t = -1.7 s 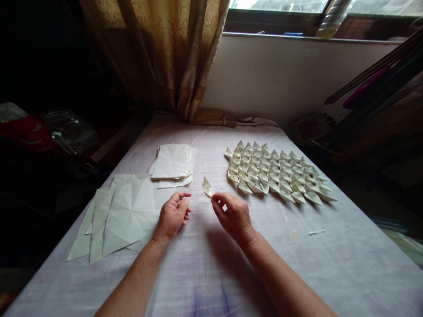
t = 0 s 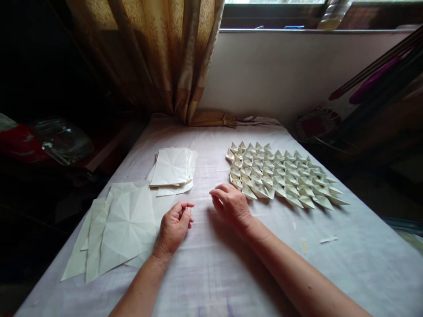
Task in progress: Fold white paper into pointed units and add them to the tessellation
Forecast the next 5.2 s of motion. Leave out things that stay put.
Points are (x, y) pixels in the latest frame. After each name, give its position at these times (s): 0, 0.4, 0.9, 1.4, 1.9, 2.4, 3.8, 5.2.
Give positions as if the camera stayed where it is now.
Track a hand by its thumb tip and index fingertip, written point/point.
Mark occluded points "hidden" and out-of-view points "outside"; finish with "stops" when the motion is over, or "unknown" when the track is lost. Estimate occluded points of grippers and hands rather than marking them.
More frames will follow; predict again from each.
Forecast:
creased white paper sheet: (171, 166) (171, 166) (171, 166) (171, 163) (173, 163) (190, 180) (211, 220) (209, 212)
left hand: (192, 208)/(193, 207) (193, 207)/(194, 206) (179, 190)/(180, 189) (181, 183)/(181, 177) (175, 178)/(177, 177) (184, 199)/(185, 201) (208, 249)/(209, 247) (220, 247)/(219, 217)
right hand: (215, 196)/(209, 196) (212, 201)/(209, 204) (214, 204)/(209, 206) (214, 204)/(210, 206) (214, 204)/(210, 206) (216, 203)/(209, 190) (231, 242)/(220, 240) (224, 208)/(224, 195)

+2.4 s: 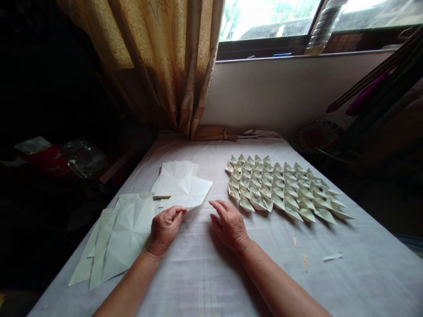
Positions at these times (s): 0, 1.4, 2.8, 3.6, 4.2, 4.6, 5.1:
creased white paper sheet: (190, 192) (208, 232) (206, 222) (206, 221) (206, 222) (206, 221) (209, 224)
left hand: (183, 210)/(184, 212) (203, 260)/(206, 259) (217, 260)/(216, 229) (218, 258)/(217, 227) (218, 258)/(216, 229) (216, 258)/(216, 229) (213, 262)/(224, 240)
right hand: (214, 214)/(208, 202) (227, 255)/(217, 253) (222, 220)/(222, 207) (221, 219)/(222, 207) (225, 222)/(224, 222) (218, 237)/(222, 234) (229, 235)/(232, 234)

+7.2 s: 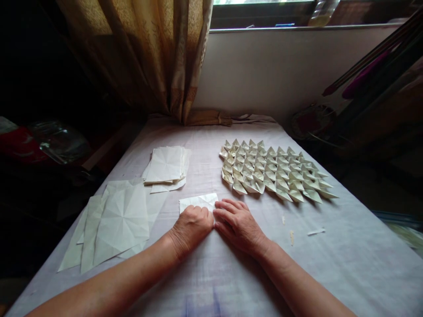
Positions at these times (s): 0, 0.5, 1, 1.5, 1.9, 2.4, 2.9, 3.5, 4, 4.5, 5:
creased white paper sheet: (199, 206) (199, 206) (199, 206) (200, 205) (201, 206) (211, 227) (208, 221) (206, 216) stops
left hand: (209, 219)/(204, 224) (206, 218)/(207, 225) (208, 219)/(209, 224) (208, 216)/(211, 215) (204, 217)/(205, 221) (195, 239)/(204, 237) (191, 237)/(199, 233) (216, 254)/(216, 225) (216, 253)/(215, 225) (217, 252)/(215, 225) (214, 249)/(216, 225)
right hand: (217, 222)/(213, 215) (220, 220)/(214, 212) (221, 216)/(215, 215) (220, 208)/(215, 210) (226, 216)/(213, 204) (229, 232)/(219, 231) (223, 225)/(223, 230) (219, 217)/(215, 202) (216, 218)/(212, 216) stops

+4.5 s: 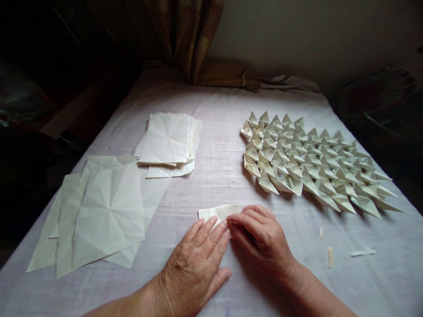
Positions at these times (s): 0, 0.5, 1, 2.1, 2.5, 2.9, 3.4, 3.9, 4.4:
creased white paper sheet: (218, 216) (219, 215) (217, 214) (218, 221) (217, 223) (218, 223) (218, 222) (222, 227) (214, 216)
left hand: (233, 270)/(231, 233) (229, 265)/(233, 233) (230, 266)/(234, 233) (217, 267)/(222, 247) (199, 267)/(206, 248) (199, 265)/(202, 240) (197, 264)/(200, 236) (199, 219)/(208, 211) (197, 249)/(207, 240)
right hand: (233, 223)/(228, 223) (234, 220)/(229, 220) (235, 221)/(231, 218) (236, 229)/(235, 221) (235, 229)/(235, 221) (235, 229)/(234, 220) (234, 229)/(234, 219) (245, 248)/(239, 241) (233, 223)/(226, 210)

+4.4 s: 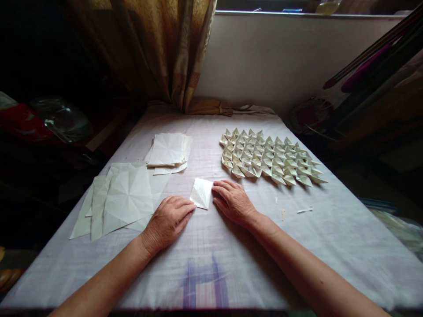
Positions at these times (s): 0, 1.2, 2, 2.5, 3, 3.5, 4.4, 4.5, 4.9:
left hand: (190, 212)/(197, 207) (187, 214)/(197, 207) (189, 216)/(199, 207) (188, 219)/(196, 207) (185, 217)/(192, 208) (206, 213)/(204, 198) unknown
right hand: (216, 199)/(211, 191) (202, 211)/(199, 209) (214, 215)/(206, 213) (212, 199)/(207, 191) (213, 195)/(207, 188) (212, 194)/(207, 189) (214, 197)/(209, 194) (214, 197)/(209, 192) (208, 200)/(201, 197)

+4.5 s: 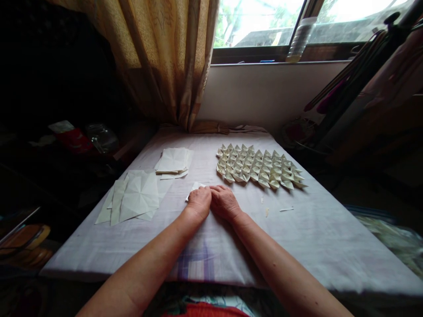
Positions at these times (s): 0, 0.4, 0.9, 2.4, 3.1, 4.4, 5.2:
left hand: (212, 201)/(209, 193) (199, 200)/(200, 195) (194, 202)/(199, 197) (193, 196)/(195, 188) (199, 201)/(204, 194) stops

